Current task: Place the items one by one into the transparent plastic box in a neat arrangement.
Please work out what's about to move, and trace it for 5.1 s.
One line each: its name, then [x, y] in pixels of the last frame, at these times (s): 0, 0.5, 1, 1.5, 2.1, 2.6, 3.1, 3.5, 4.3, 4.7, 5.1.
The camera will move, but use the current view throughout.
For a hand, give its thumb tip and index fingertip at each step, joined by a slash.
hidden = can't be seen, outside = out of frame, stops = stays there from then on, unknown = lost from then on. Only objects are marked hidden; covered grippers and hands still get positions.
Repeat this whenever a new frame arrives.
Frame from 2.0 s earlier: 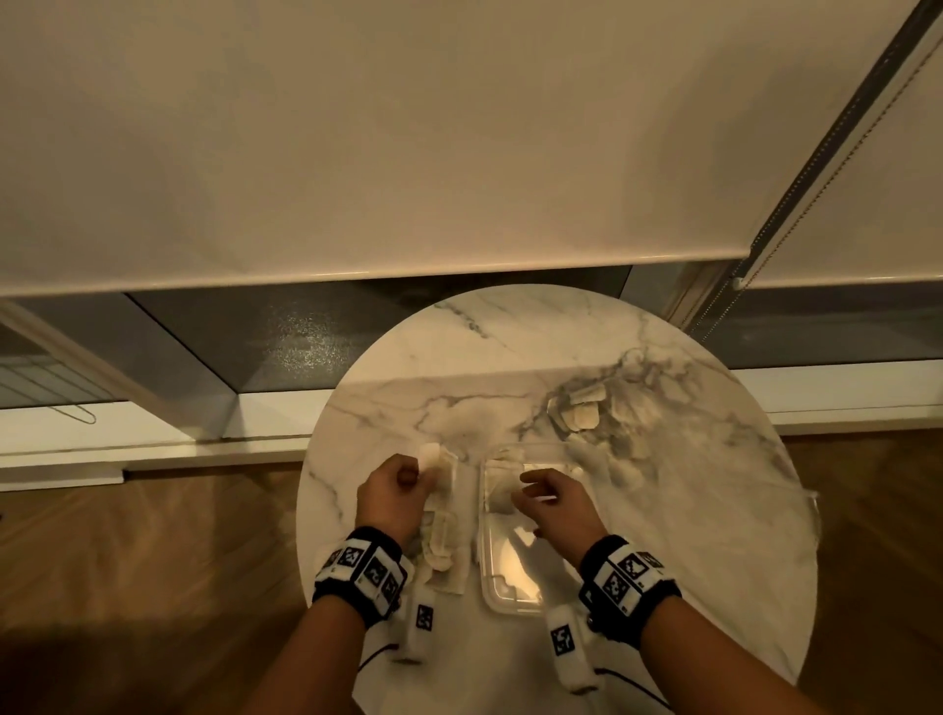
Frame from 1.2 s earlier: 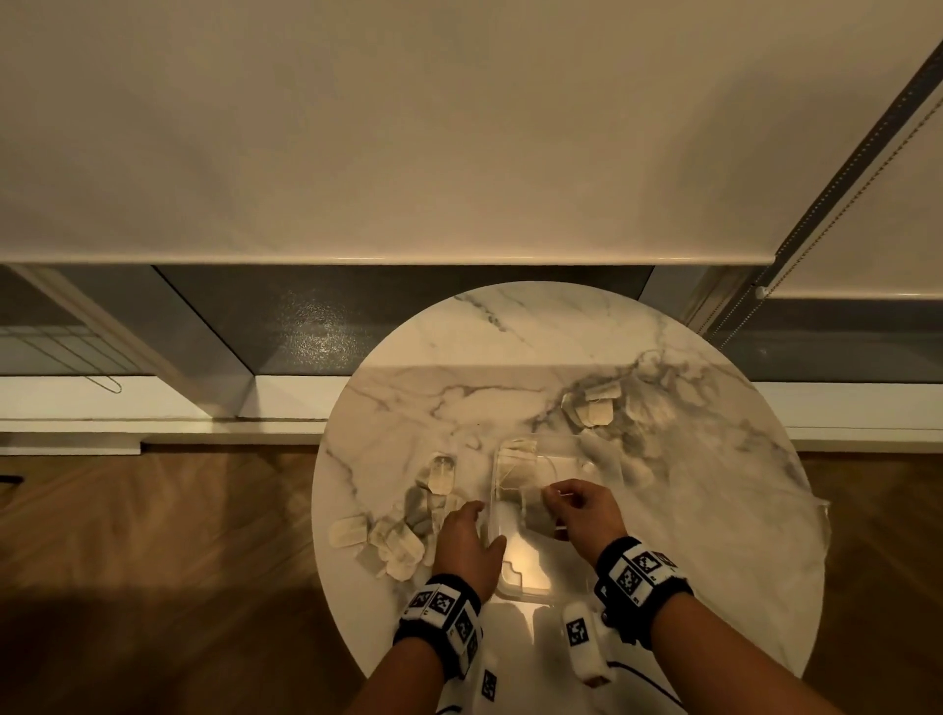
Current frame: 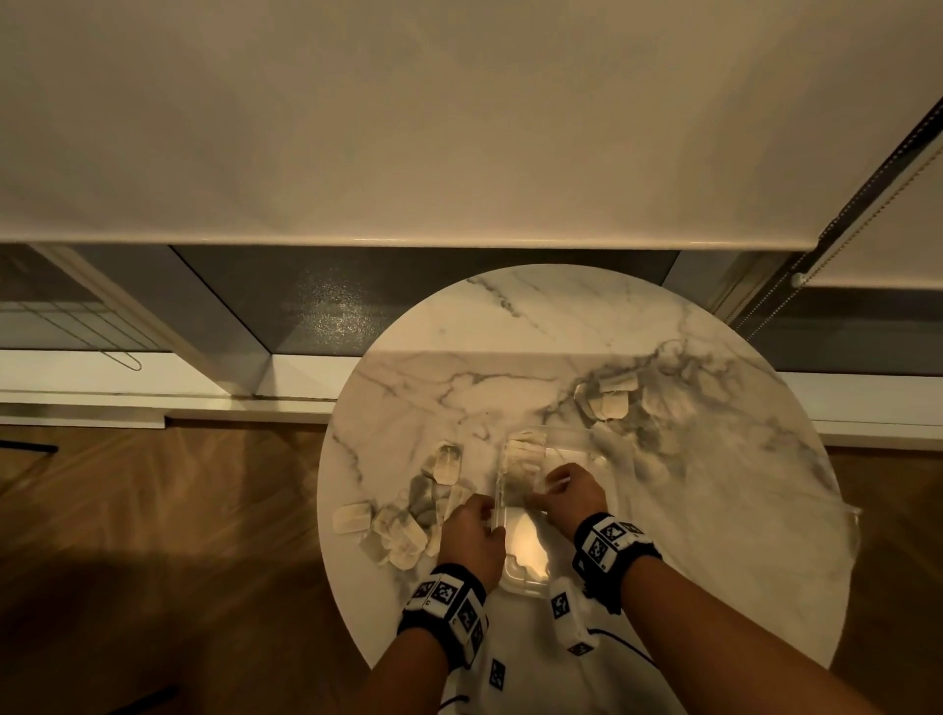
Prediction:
left hand: [497, 527]/[493, 499] [498, 528]/[494, 500] [500, 530]/[497, 505] [501, 528]/[498, 504] [501, 529]/[496, 503] [501, 528]/[498, 503] [501, 525]/[501, 501] [501, 524]/[499, 499] [503, 527]/[501, 503] [489, 518]/[485, 505] [450, 550]/[448, 536]
right hand: [524, 500]/[547, 487] [515, 470]/[540, 489] [517, 467]/[539, 485] [514, 476]/[525, 457] [542, 455]/[548, 457] [541, 460]/[550, 442] [546, 461]/[553, 450] [530, 478]/[542, 466] [543, 473]/[553, 465] [548, 487]/[548, 475] [513, 545]/[516, 540]

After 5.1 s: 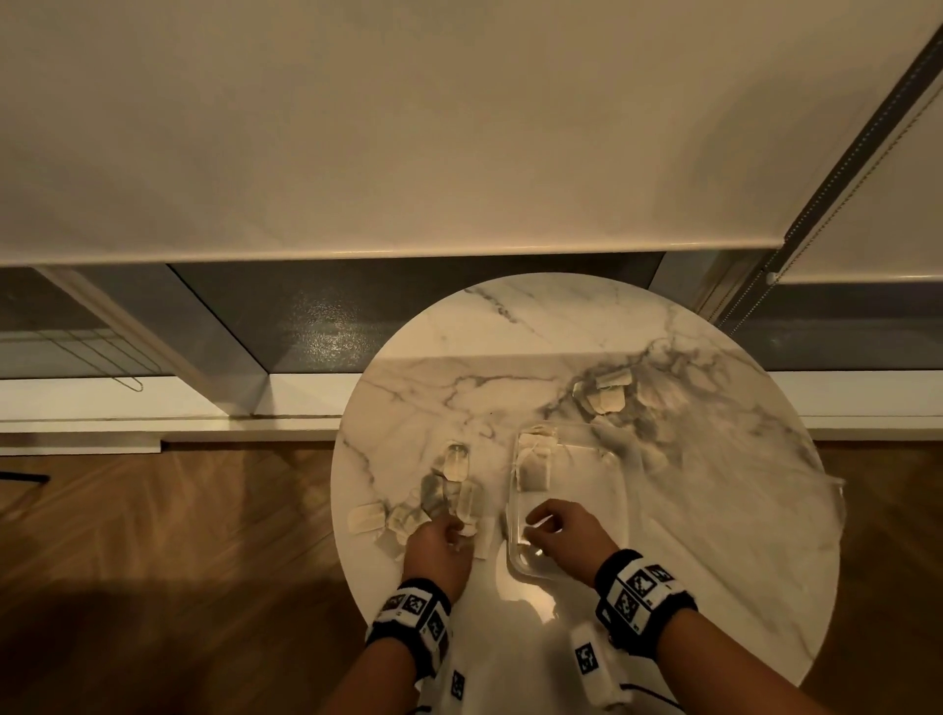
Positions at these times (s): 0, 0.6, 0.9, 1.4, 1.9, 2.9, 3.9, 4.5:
white tea bag: hidden hidden [458, 530] [543, 525] [574, 528] [538, 481] stops
left hand: [465, 541]/[462, 528] [476, 556]/[482, 550] [466, 521]/[471, 522] [521, 510]/[528, 511] [533, 513]/[532, 510] [520, 549]/[515, 547] [522, 550]/[516, 547] [417, 557]/[414, 549]
right hand: [525, 531]/[527, 527] [528, 567]/[529, 560] [538, 549]/[539, 534] [556, 523]/[556, 521] [586, 517]/[584, 519] [540, 470]/[543, 474] [555, 466]/[554, 455] [543, 538]/[538, 532]

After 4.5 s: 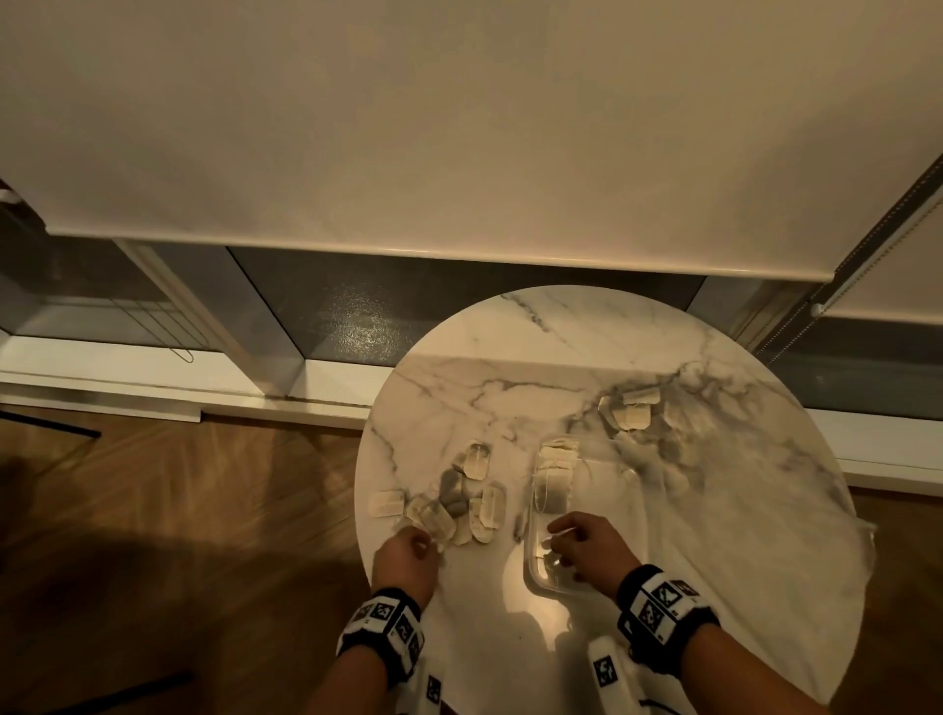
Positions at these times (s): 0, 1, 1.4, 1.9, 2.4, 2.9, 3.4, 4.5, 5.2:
white tea bag: [386, 504] [395, 542] [471, 518] [567, 526] [603, 474] [583, 462] [586, 459] stops
white tea bag: [476, 461] [476, 461] [476, 461] [476, 461] [476, 461] [476, 461] [476, 461] [477, 453] [514, 445]
left hand: [430, 546]/[428, 538] [380, 536]/[380, 539] [466, 532]/[471, 529] [552, 517]/[564, 511] [533, 522]/[523, 493] [526, 528]/[534, 502] [525, 528]/[538, 503] [475, 471]/[478, 457] [515, 442]/[515, 445]
right hand: [555, 543]/[550, 537] [544, 550]/[538, 542] [517, 555]/[507, 519] [576, 537]/[566, 523] [604, 469]/[604, 480] [599, 455]/[592, 460] [603, 453]/[602, 458] [606, 503]/[603, 495] [585, 481]/[581, 470]

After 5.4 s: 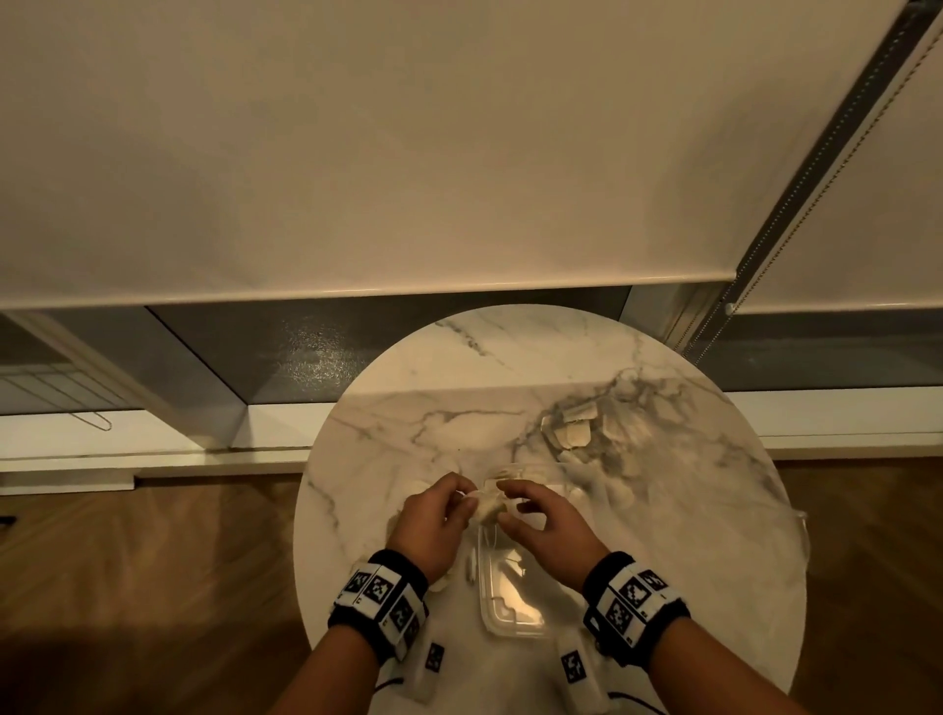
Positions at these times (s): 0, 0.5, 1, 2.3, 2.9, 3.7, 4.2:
white tea bag: [488, 504] [507, 491] [545, 509] [532, 494] stops
left hand: [475, 499]/[478, 500] [501, 495]/[503, 492] [473, 528]/[461, 500] [478, 545]/[480, 531] [477, 547]/[479, 530] [499, 516]/[499, 518] [405, 531]/[409, 535]
right hand: [498, 515]/[496, 487] [516, 502]/[513, 501] [549, 504]/[544, 515] [543, 492]/[545, 495] [544, 491]/[550, 483] [554, 521]/[545, 509] [549, 534]/[543, 522]

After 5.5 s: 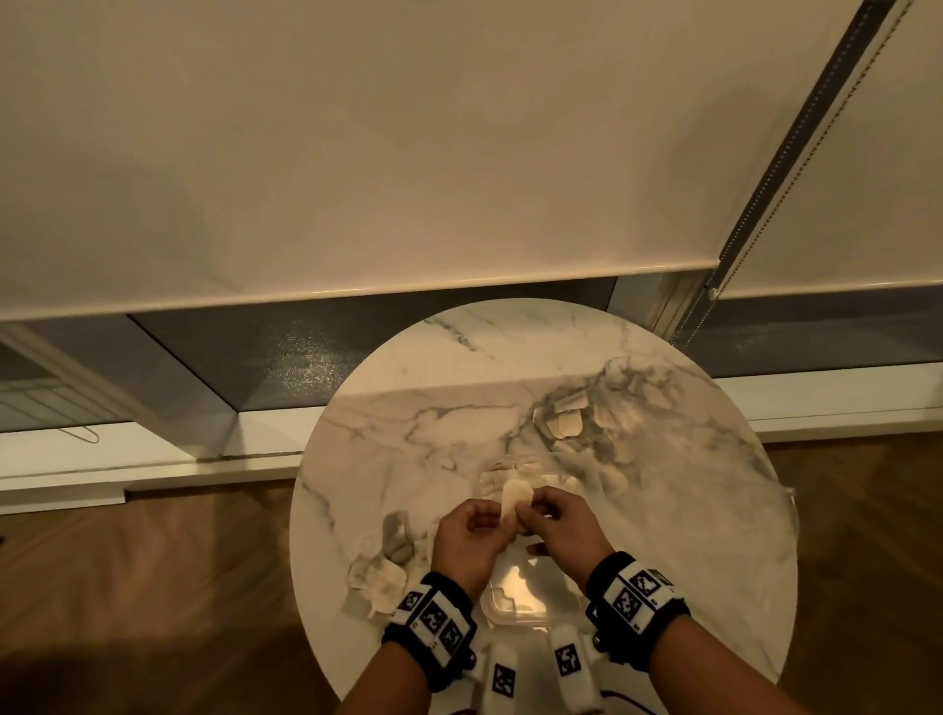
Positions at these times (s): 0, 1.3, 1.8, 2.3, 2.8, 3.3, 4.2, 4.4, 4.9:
white tea bag: [516, 500] [529, 493] [529, 492] [528, 491] [532, 483] stops
white tea bag: [440, 545] [440, 545] [440, 545] [440, 545] [440, 545] [440, 545] [439, 532] [448, 532] [474, 532]
left hand: [516, 520]/[505, 515] [481, 545]/[480, 519] [485, 542]/[480, 518] [486, 543]/[480, 520] [485, 538]/[479, 516] [434, 554]/[434, 539] [468, 550]/[472, 534] [454, 547]/[460, 535] [468, 533]/[464, 513]
right hand: [519, 506]/[516, 507] [537, 494]/[535, 488] [539, 488]/[540, 479] [545, 487]/[547, 478] [544, 497]/[538, 487] [536, 522]/[529, 515] [537, 552]/[530, 545] [537, 555]/[529, 546] [492, 533]/[489, 518]

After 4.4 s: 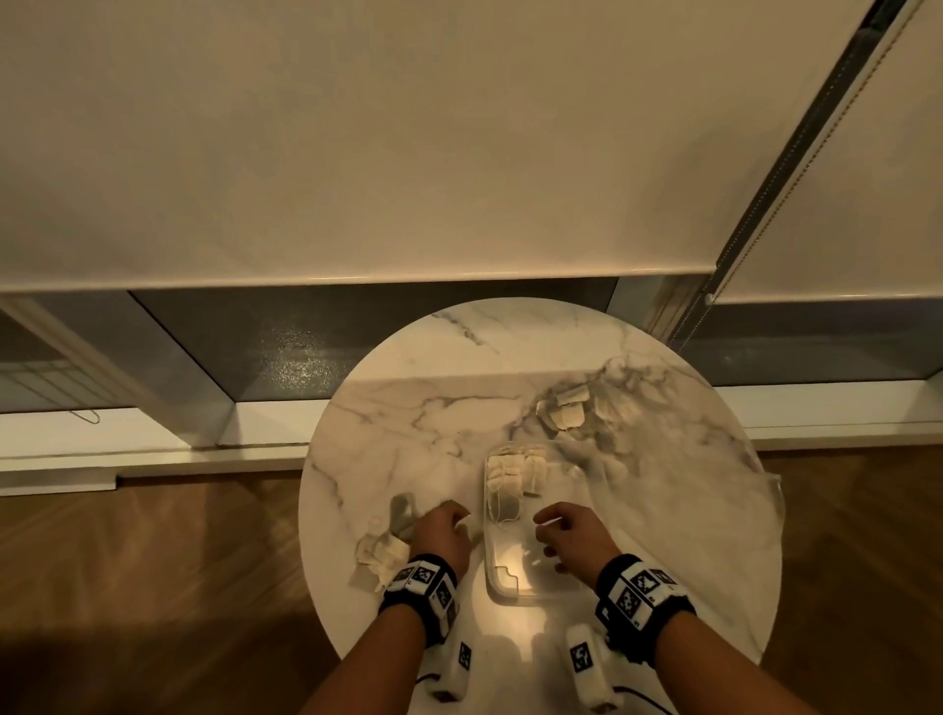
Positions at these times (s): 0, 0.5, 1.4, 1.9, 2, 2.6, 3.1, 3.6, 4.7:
white tea bag: [456, 511] [484, 508] [545, 497] [538, 488] stops
left hand: [462, 524]/[467, 514] [478, 508]/[474, 490] [478, 520]/[475, 500] [481, 518]/[484, 502] stops
right hand: [542, 532]/[534, 524] [502, 507]/[498, 494] [547, 492]/[548, 502] [548, 489]/[544, 491] [547, 486]/[544, 487] [547, 479]/[543, 476] [545, 478]/[544, 469] [550, 474]/[546, 468] [549, 485]/[546, 491]

